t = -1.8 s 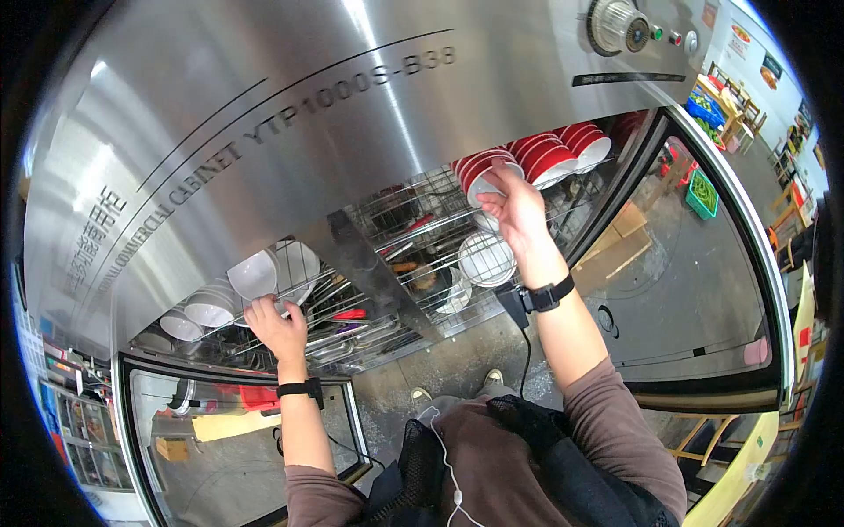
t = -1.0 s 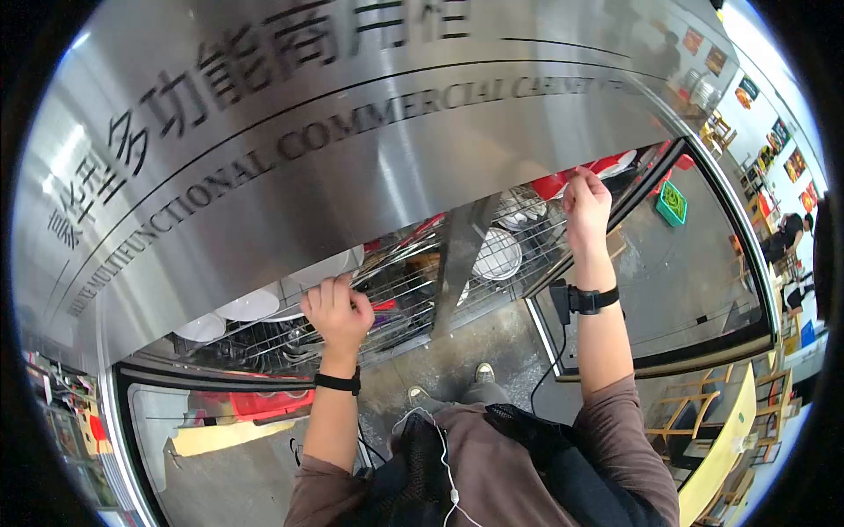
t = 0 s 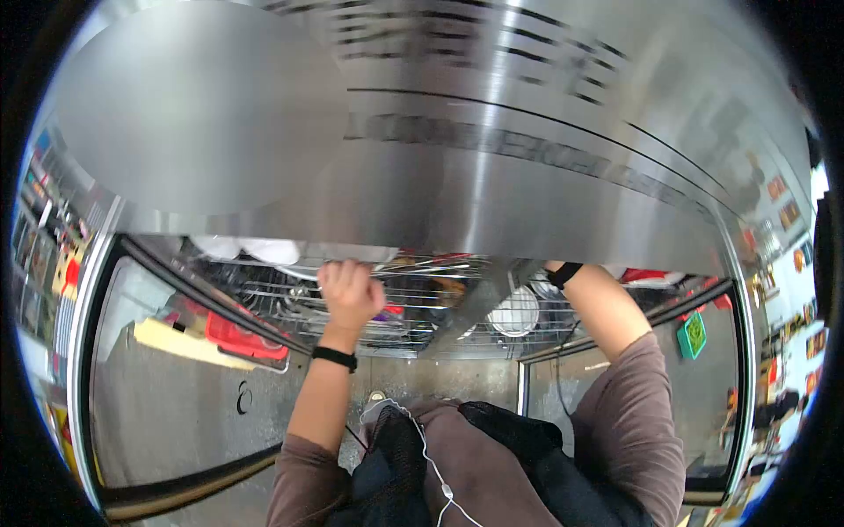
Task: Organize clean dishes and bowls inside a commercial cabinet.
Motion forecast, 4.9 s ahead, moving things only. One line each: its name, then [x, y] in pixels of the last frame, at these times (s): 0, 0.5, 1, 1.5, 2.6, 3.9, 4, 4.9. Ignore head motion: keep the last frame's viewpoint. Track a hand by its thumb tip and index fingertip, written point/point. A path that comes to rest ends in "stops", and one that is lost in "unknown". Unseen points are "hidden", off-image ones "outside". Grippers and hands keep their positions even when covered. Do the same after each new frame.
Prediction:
right hand: [516, 222]/[518, 201] [596, 263]/[605, 258] [613, 257]/[614, 256] [565, 253]/[567, 242] [573, 241]/[585, 227] [566, 229]/[574, 212] [560, 225]/[568, 208] [656, 275]/[653, 286]

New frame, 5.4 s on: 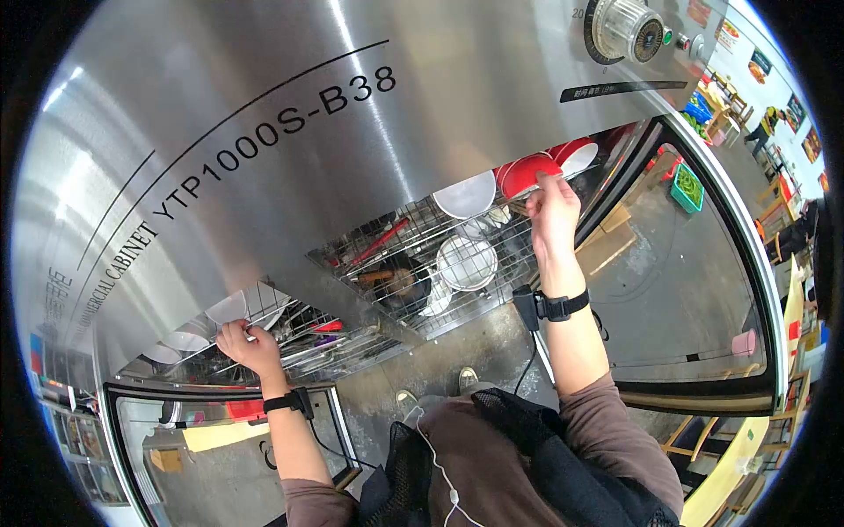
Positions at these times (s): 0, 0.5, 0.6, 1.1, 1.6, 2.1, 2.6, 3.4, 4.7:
red bowl with white inside: [530, 175] [509, 190] [447, 212] hidden hidden hidden hidden hidden hidden
left hand: [248, 329]/[246, 325] [248, 329]/[246, 326] [248, 329]/[246, 327] [257, 332]/[250, 316] [276, 297]/[269, 295] [269, 303]/[255, 286] [267, 303]/[249, 288] [269, 305]/[259, 295] [262, 307]/[254, 289]
right hand: [541, 174]/[536, 173] [533, 188]/[523, 176] [461, 211]/[450, 202] [348, 245]/[353, 236] [353, 245]/[349, 235] [508, 190]/[514, 188] [523, 169]/[523, 173] [362, 260]/[353, 251] [570, 153]/[577, 158]

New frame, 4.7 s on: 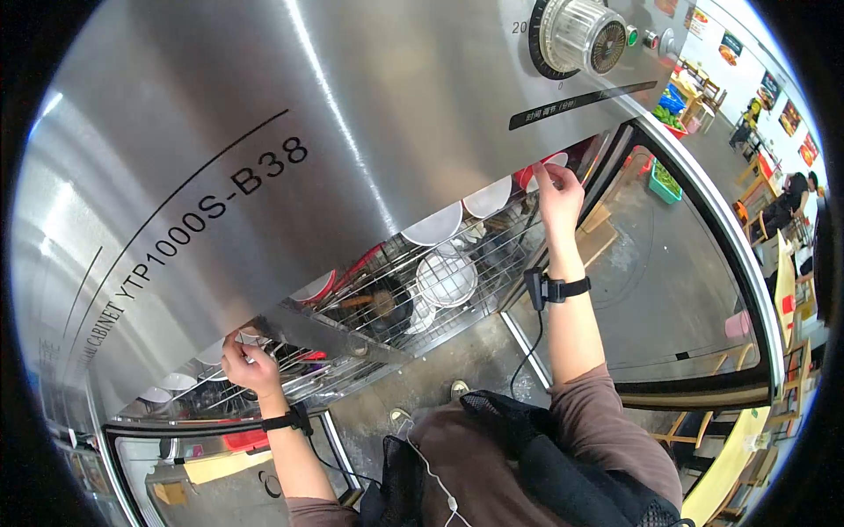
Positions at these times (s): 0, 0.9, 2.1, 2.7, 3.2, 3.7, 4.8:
red bowl with white inside: [543, 173] [409, 246] hidden hidden hidden hidden hidden
right hand: [539, 166]/[546, 169] [418, 265]/[418, 256] [396, 226]/[409, 224] [314, 241]/[317, 216] [298, 218]/[298, 199] [321, 238]/[319, 219] [477, 193]/[483, 183]

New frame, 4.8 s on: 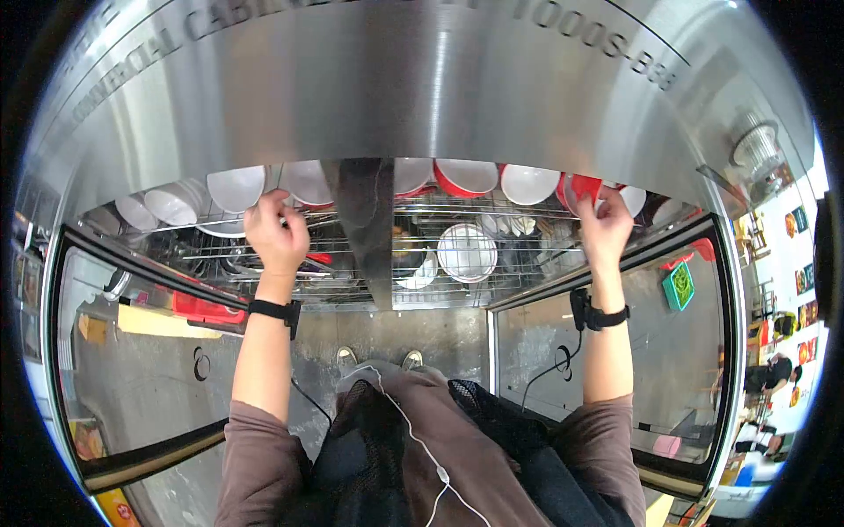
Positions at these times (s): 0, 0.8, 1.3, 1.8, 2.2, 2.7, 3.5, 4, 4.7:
red bowl with white inside: hidden hidden hidden [624, 211] [621, 206] [582, 197] hidden hidden hidden
right hand: [585, 194]/[591, 189] [439, 125]/[445, 101] [456, 156]/[466, 128] [615, 197]/[626, 202] [618, 196]/[621, 197] [583, 187]/[590, 184] [494, 136]/[508, 117] [510, 194]/[519, 189] [492, 188]/[495, 180]

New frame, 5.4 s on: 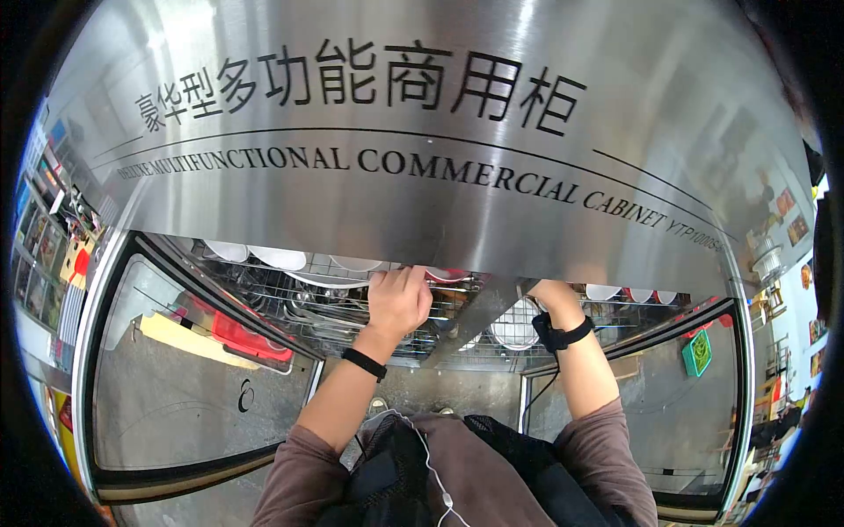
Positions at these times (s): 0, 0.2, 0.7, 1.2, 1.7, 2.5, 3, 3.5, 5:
left hand: [422, 283]/[421, 275] [422, 283]/[423, 270] [416, 280]/[416, 271] [415, 279]/[417, 252] [415, 279]/[416, 258] [414, 278]/[414, 277] [412, 280]/[416, 260] [412, 277]/[407, 254] [415, 279]/[410, 267]
right hand: [506, 271]/[513, 246] [512, 268]/[518, 247] [594, 280]/[606, 270] [605, 282]/[611, 272] [632, 289]/[638, 281] [606, 299]/[607, 285] [535, 290]/[530, 281] [661, 300]/[666, 290] [576, 291]/[577, 279]

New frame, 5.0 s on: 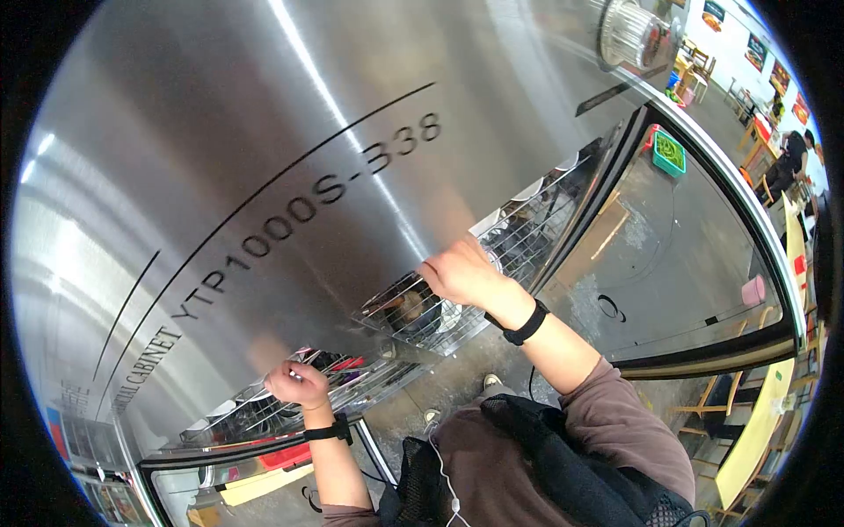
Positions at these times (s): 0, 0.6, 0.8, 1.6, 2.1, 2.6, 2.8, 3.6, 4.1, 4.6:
red bowl with white inside: hidden hidden hidden hidden hidden hidden hidden hidden [460, 221] [381, 282]
right hand: [424, 265]/[415, 252] [550, 166]/[547, 161] [558, 164]/[554, 157] [407, 204]/[400, 190] [406, 209]/[400, 194] [506, 196]/[506, 187] [520, 192]/[515, 175] [443, 234]/[441, 220] [461, 228]/[460, 214] [398, 284]/[384, 279]

